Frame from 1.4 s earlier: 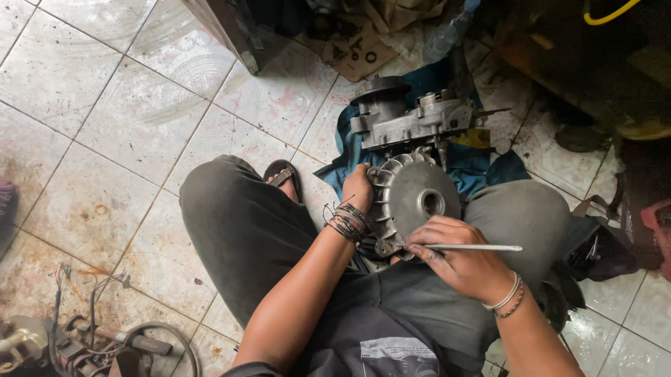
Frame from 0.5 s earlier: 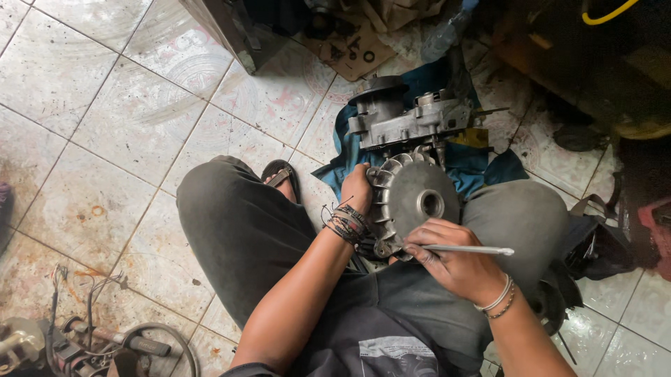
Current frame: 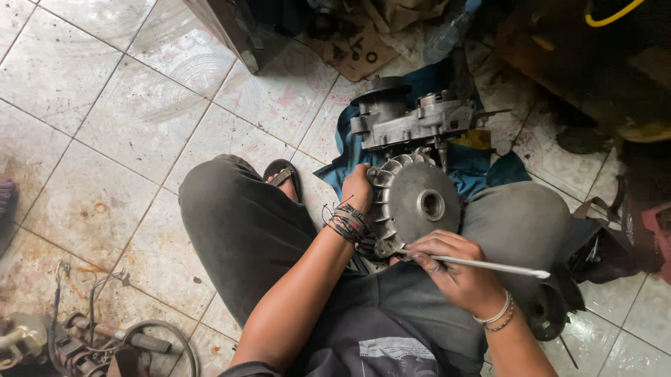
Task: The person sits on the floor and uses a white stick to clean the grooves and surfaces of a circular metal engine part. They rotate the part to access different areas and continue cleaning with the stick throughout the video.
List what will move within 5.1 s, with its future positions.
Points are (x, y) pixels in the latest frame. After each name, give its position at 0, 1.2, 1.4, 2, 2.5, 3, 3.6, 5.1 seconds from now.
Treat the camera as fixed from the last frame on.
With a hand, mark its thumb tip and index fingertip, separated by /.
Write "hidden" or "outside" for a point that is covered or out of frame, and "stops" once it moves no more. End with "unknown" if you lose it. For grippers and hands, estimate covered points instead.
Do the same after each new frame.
long thin white stick: (473, 263) (456, 268) (466, 260) (457, 267) (449, 274) (464, 273) (456, 285) (484, 280)
left hand: (367, 173)/(368, 166) (365, 159)/(370, 170) (365, 160)/(370, 171) (365, 160)/(368, 172) (369, 170)/(369, 168) (370, 168)/(370, 170) (369, 171)/(371, 168) (363, 171)/(366, 169)
right hand: (415, 257)/(408, 255) (401, 247)/(397, 251) (408, 241)/(403, 242) (403, 245)/(393, 247) (396, 259)/(387, 250) (406, 262)/(400, 258) (403, 261)/(392, 254) (428, 261)/(417, 267)

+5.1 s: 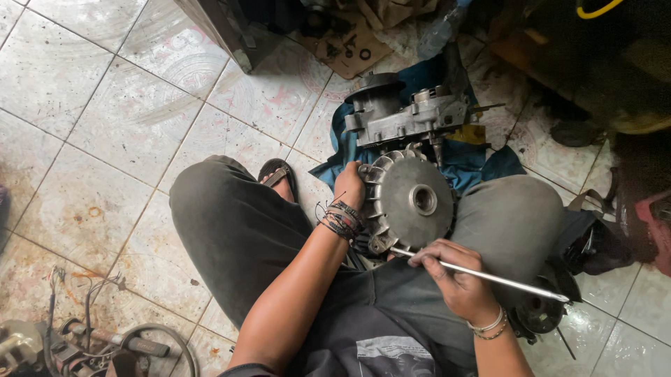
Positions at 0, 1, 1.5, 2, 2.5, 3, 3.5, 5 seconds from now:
long thin white stick: (479, 274) (462, 262) (447, 226) (464, 241) (462, 241) (464, 241) (473, 239) (467, 259)
left hand: (359, 168)/(361, 166) (361, 168)/(362, 167) (363, 156)/(370, 165) (361, 156)/(369, 163) (364, 154)/(370, 165) (363, 157)/(370, 167) (361, 155)/(368, 166) (362, 166)/(363, 163)
right hand: (423, 256)/(413, 263) (401, 248)/(392, 243) (395, 232)/(396, 241) (401, 240)/(399, 249) (396, 230)/(393, 237) (399, 233)/(397, 241) (403, 237)/(402, 245) (401, 251)/(397, 248)

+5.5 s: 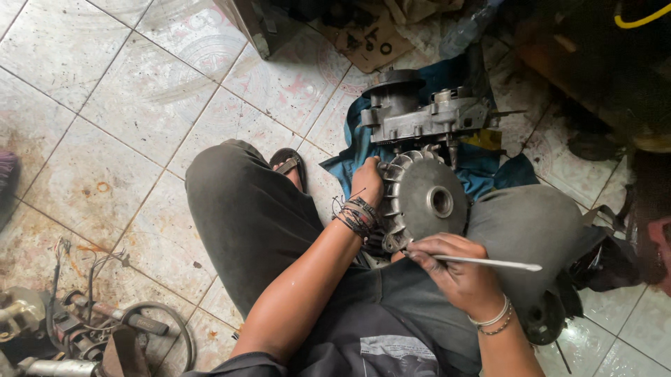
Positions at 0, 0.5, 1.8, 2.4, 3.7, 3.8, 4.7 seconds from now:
long thin white stick: (472, 261) (494, 261) (452, 195) (452, 198) (443, 218) (451, 211) (452, 214)
left hand: (376, 154)/(381, 164) (374, 146)/(383, 164) (390, 157)/(385, 162) (390, 158)/(379, 162) (387, 159)/(375, 163) stops
right hand: (414, 249)/(408, 253) (428, 245)/(417, 244) (413, 218)/(407, 216) (414, 219)/(402, 212) (404, 223)/(398, 223) (409, 219)/(400, 217) (406, 219)/(397, 216)

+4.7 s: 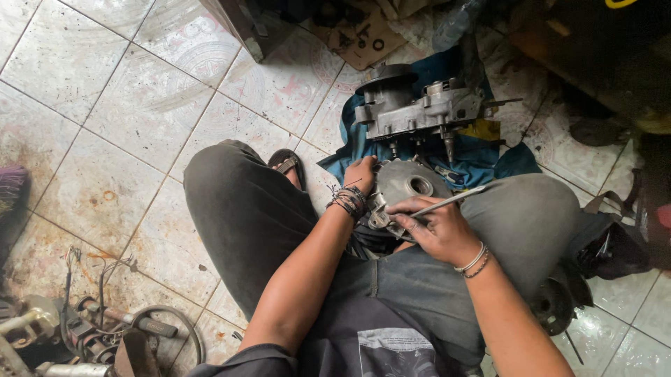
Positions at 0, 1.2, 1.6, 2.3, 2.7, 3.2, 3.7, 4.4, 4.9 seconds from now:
long thin white stick: (437, 205) (435, 208) (439, 189) (428, 202) (427, 200) (426, 203) (455, 180) (447, 199) (433, 191)
left hand: (378, 156)/(373, 161) (376, 155)/(373, 160) (377, 155)/(374, 161) (377, 156)/(373, 162) (377, 157)/(373, 161) (375, 157)/(370, 161) (373, 163)/(373, 169) (368, 168)/(366, 174) (370, 168)/(372, 172)
right hand: (393, 212)/(384, 210) (397, 214)/(388, 212) (401, 209)/(392, 211) (397, 213)/(387, 213) (390, 214)/(381, 213) (394, 211)/(382, 211) (422, 208)/(413, 209) (416, 217)/(407, 216) (412, 214)/(408, 217)

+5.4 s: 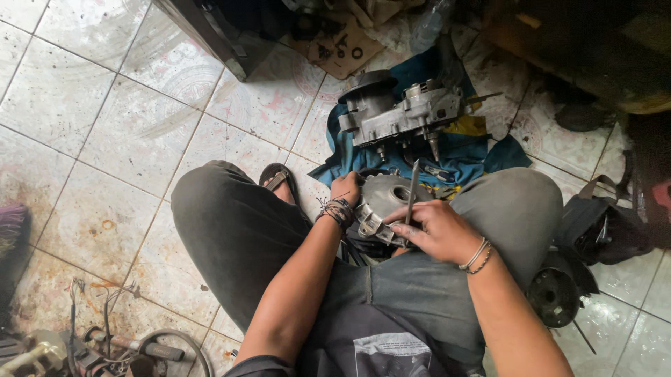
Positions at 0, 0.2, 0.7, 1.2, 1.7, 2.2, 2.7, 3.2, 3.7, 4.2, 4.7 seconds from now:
round finned metal engine cover: (393, 205) (391, 206) (390, 206) (393, 208) (394, 207) (392, 208) (393, 205) (393, 206) (396, 204) (396, 175) (398, 145)
long thin white stick: (411, 199) (406, 209) (410, 208) (428, 213) (434, 220) (434, 210) (428, 217) (435, 204) (446, 196) (532, 138) (534, 93)
left hand: (357, 174)/(359, 179) (357, 174)/(358, 178) (355, 175)/(355, 177) (356, 175)/(356, 178) (360, 175)/(360, 178) (357, 175)/(356, 177) (356, 172)/(356, 176) (358, 173)/(358, 175) (357, 171)/(359, 176) (342, 136)/(351, 132) (338, 118)/(347, 108)
right hand: (393, 224)/(385, 223) (393, 228)/(385, 224) (393, 226)/(387, 225) (400, 226)/(396, 231) (406, 231)/(404, 237) (405, 228)/(408, 233) (407, 230)/(409, 233) (410, 229)/(414, 240) (415, 221)/(413, 228) (501, 144)/(480, 158) (495, 110)/(475, 123)

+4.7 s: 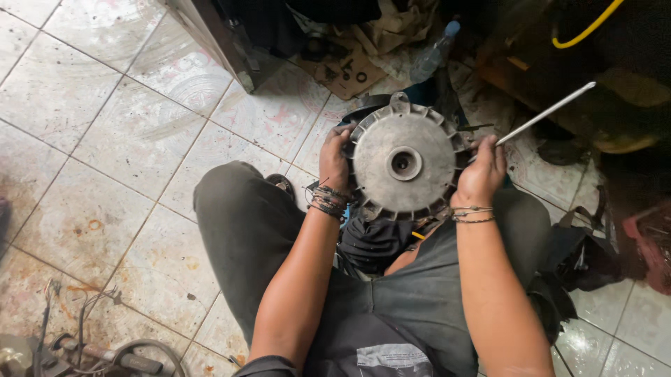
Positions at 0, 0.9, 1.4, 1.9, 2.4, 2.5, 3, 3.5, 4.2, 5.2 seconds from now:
round finned metal engine cover: (404, 161) (395, 164) (399, 177) (393, 171) (401, 170) (400, 169) stops
long thin white stick: (529, 124) (494, 116) (501, 132) (534, 233) (503, 268) (509, 270) (501, 279) (503, 293) (499, 278) (477, 293)
left hand: (348, 133)/(357, 124) (349, 120)/(351, 124) (386, 139)/(385, 124) (403, 188)/(408, 185) (389, 189)/(401, 186) (387, 188)/(401, 186) (378, 187)/(401, 186) stops
right hand: (495, 136)/(475, 147) (474, 140)/(460, 152) (488, 162)/(466, 177) (478, 216)/(446, 207) (437, 229)/(429, 227) (441, 231)/(432, 228) (438, 237)/(427, 229) (440, 243)/(432, 238) (433, 238)/(423, 232) (436, 247)/(419, 229)

